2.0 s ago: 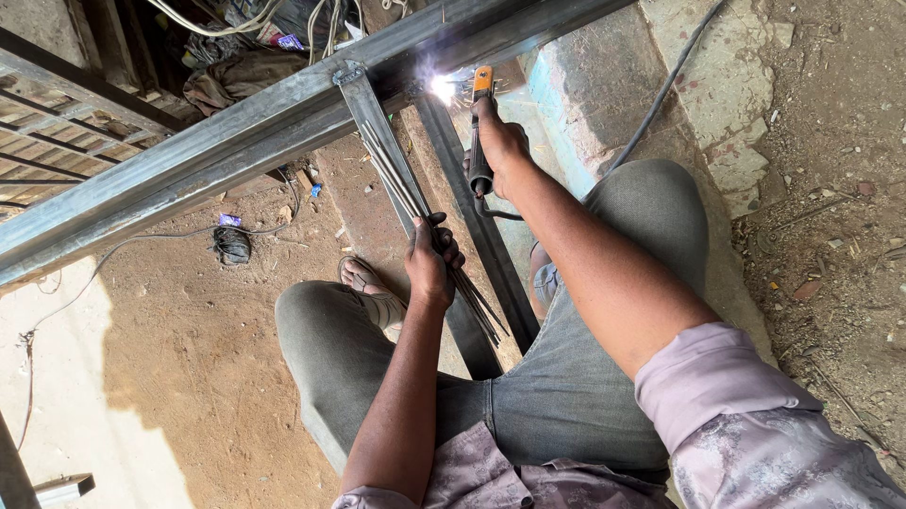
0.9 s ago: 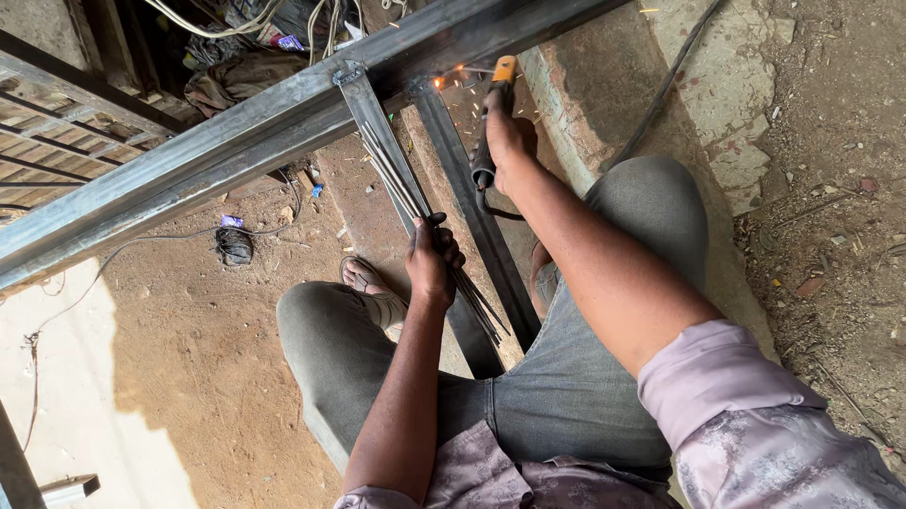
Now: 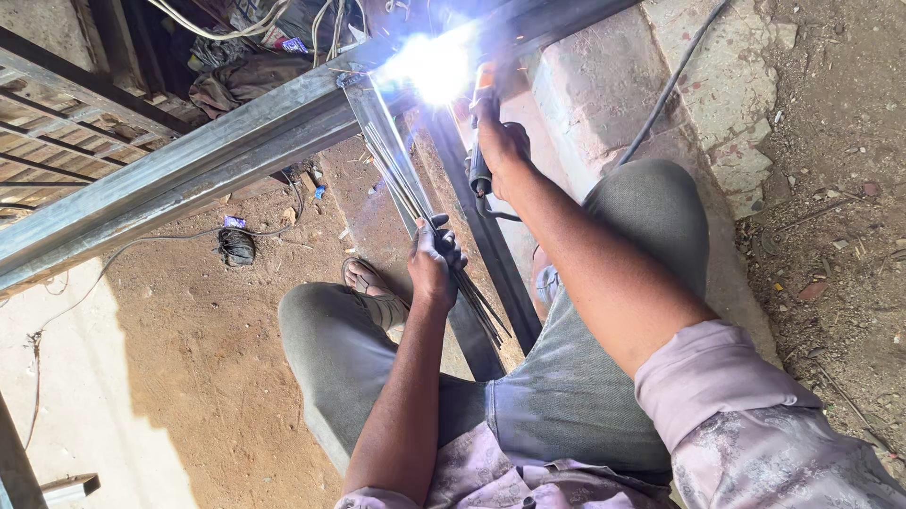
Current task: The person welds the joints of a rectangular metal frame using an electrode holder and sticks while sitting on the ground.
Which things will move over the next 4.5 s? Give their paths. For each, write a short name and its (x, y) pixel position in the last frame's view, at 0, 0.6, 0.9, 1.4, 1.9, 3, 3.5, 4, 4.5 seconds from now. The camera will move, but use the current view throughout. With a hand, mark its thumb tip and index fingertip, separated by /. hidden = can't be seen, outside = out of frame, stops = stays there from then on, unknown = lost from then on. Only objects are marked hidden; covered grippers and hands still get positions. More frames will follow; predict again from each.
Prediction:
orange and black electrode holder: (481, 129) (502, 74) (522, 59) outside outside outside outside outside outside
bundle of welding rods: (430, 235) (421, 222) (409, 200) outside outside outside outside outside outside
left hand: (419, 220)/(445, 219) (409, 208)/(440, 208) (400, 191)/(430, 193) outside outside outside outside outside outside
right hand: (484, 96)/(479, 133) (489, 62)/(495, 75) (514, 63)/(516, 69) outside outside outside outside outside (569, 503)/(533, 497)

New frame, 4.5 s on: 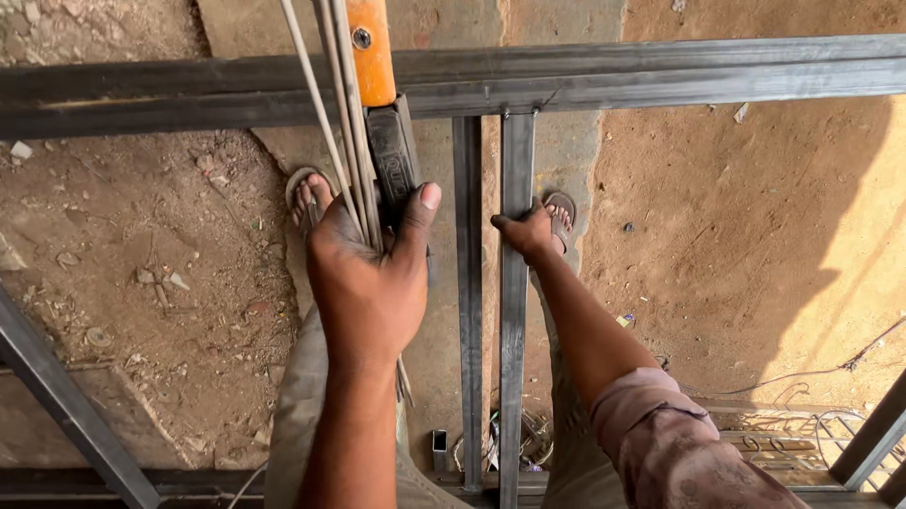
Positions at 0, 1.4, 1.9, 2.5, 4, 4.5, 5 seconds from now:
orange and black electrode holder: (389, 144) (486, 157) (493, 149) (508, 181) (481, 157) stops
bundle of welding rods: (361, 198) (534, 252) (540, 232) (580, 294) (564, 292) (565, 297) (569, 299)
left hand: (437, 201)/(421, 209) (534, 204)/(541, 248) (542, 203)/(568, 252) (574, 280)/(602, 330) (563, 276)/(584, 322) (560, 288)/(584, 320) (562, 289)/(586, 321)
right hand: (493, 224)/(523, 207) (486, 224)/(526, 171) (475, 201)/(520, 149) (488, 219)/(528, 172) (466, 205)/(504, 166) stops

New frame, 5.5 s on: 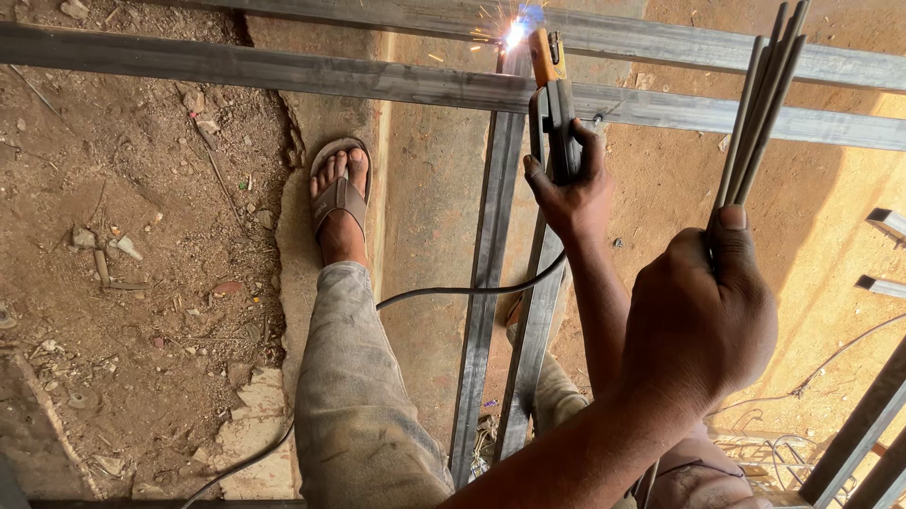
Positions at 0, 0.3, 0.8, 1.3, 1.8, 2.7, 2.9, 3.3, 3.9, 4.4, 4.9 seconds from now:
left hand: (740, 208)/(736, 280) (739, 210)/(730, 277) (743, 208)/(727, 268) (749, 205)/(738, 274) (746, 208)/(731, 266) (751, 206)/(740, 272) (749, 210)/(740, 276) (752, 216)/(734, 277) (756, 227)/(733, 276) stops

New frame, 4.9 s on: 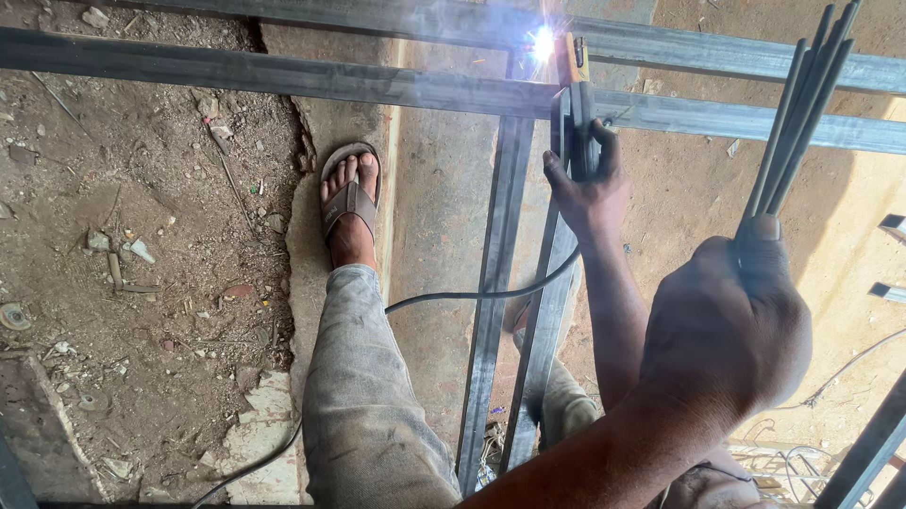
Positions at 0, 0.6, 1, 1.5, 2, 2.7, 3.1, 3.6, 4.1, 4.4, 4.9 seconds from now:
orange and black electrode holder: (573, 110) (606, 121) (633, 207) (626, 190) (624, 190) (629, 194) (621, 192) stops
bundle of welding rods: (752, 233) (737, 242) (772, 250) (752, 247) (753, 240) (761, 244) stops
left hand: (776, 227)/(749, 275) (752, 229)/(741, 290) (791, 242)/(784, 305) (768, 234)/(763, 292) (769, 230)/(763, 290) (776, 232)/(759, 285) (778, 235)/(762, 288) (778, 231)/(754, 284) (785, 234)/(758, 284) (778, 235)/(764, 291) (779, 238)/(767, 296)
right hand: (549, 158)/(595, 125) (573, 171)/(621, 150) (605, 258)/(646, 245) (597, 239)/(647, 221) (597, 240)/(647, 223) (599, 240)/(643, 222) (593, 240)/(640, 220) (594, 237)/(648, 216) (594, 235)/(641, 222) stops

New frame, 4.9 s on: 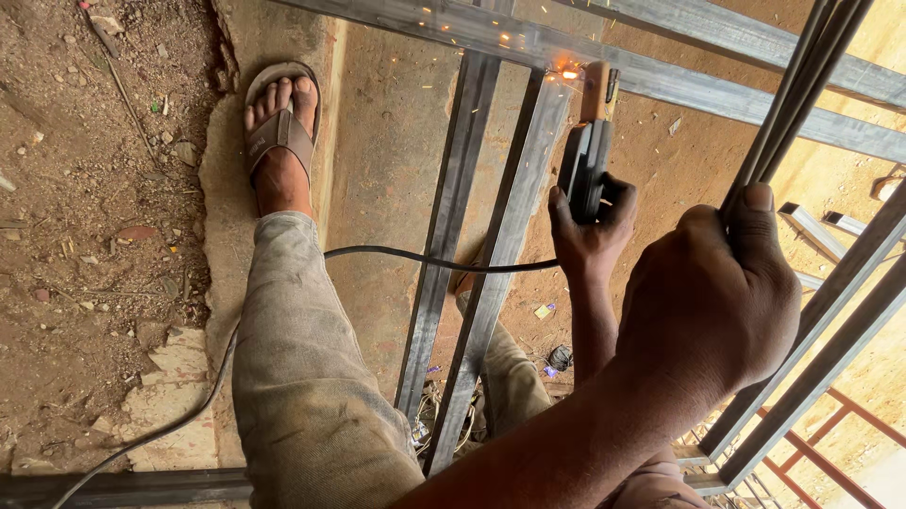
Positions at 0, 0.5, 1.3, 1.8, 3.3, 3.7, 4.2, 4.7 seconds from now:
orange and black electrode holder: (589, 143) (577, 143) (582, 142) (575, 140) (567, 136) (566, 134) (561, 132) (559, 128)
bundle of welding rods: (738, 204) (746, 203) (755, 211) (756, 213) (754, 212) (756, 208) (757, 201) (756, 198)
left hand: (765, 196)/(732, 259) (774, 193)/(739, 262) (786, 194)/(731, 250) (788, 205)/(736, 264) (784, 201)/(739, 269) (784, 198)/(742, 270) (782, 193)/(753, 270) (779, 192)/(740, 258)
right hand: (555, 190)/(602, 179) (550, 191)/(596, 180) (554, 188)/(595, 177) (549, 186)/(592, 175) (541, 183)/(585, 168) (542, 181)/(584, 167) (540, 181)/(582, 166) (535, 179)/(578, 163)

